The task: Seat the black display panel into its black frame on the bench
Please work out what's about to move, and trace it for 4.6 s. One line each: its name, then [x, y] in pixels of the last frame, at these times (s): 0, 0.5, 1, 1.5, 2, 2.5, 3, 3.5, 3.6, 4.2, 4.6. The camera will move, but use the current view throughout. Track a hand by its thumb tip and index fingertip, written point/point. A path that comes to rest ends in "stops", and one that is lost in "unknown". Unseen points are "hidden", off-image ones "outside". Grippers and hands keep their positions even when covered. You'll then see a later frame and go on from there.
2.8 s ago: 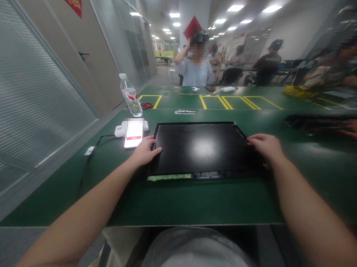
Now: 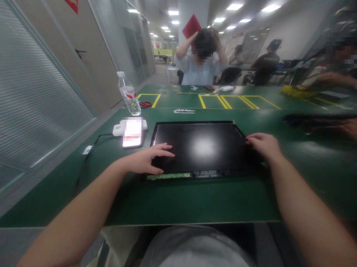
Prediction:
left hand: [161, 172]/[173, 157] [161, 171]/[174, 159] [162, 169]/[174, 155] [162, 150]/[158, 136] [165, 153]/[158, 139] [161, 170]/[172, 153] [161, 169]/[175, 158] [162, 168]/[175, 162] [163, 168]/[175, 163] [159, 148]/[159, 142] [154, 148]/[156, 145]

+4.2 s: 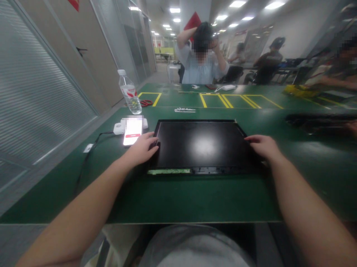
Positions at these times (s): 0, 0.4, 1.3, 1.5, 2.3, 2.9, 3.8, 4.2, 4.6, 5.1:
left hand: [159, 147]/[159, 141] [155, 147]/[157, 144] [152, 147]/[158, 143] [151, 147]/[158, 137] [152, 144]/[158, 132] [155, 139]/[155, 131] [160, 143]/[161, 133] stops

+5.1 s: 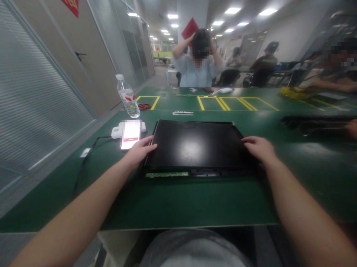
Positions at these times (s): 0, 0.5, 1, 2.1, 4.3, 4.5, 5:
black display panel: [199, 144] [198, 143] [199, 137] [249, 122] [218, 130] [215, 132] [201, 118]
left hand: [159, 146]/[159, 137] [160, 145]/[160, 136] [157, 140]/[155, 126] [163, 150]/[162, 142] [154, 137]/[156, 134] [156, 140]/[157, 135] [151, 136]/[146, 123]

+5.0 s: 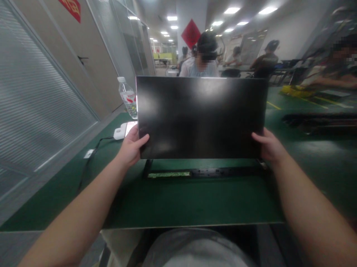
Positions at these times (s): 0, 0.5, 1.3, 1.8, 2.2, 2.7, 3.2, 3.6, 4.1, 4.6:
black display panel: [201, 118] [202, 131] [203, 134] stops
left hand: [152, 136]/[147, 124] [161, 143]/[156, 129] [164, 147]/[159, 132] [164, 147]/[159, 134] stops
right hand: [249, 135]/[249, 126] [244, 139]/[243, 134] stops

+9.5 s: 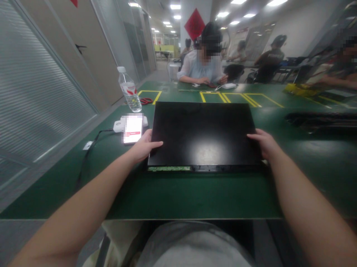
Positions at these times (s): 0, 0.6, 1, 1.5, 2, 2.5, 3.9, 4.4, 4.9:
black display panel: [204, 133] [204, 134] [204, 134] [202, 134] [198, 134] [196, 137] [202, 139] stops
left hand: [164, 143]/[159, 132] [164, 144]/[158, 133] [164, 144]/[159, 132] [164, 143]/[158, 132] [162, 143]/[159, 131] [157, 141]/[158, 132] [165, 143]/[164, 133] stops
right hand: [245, 136]/[247, 132] [246, 136]/[247, 132] [245, 136]/[247, 133] [246, 136]/[245, 131] [252, 135]/[251, 125] [248, 135]/[247, 126] [250, 134]/[250, 134] [246, 138]/[245, 138] [246, 138]/[245, 139]

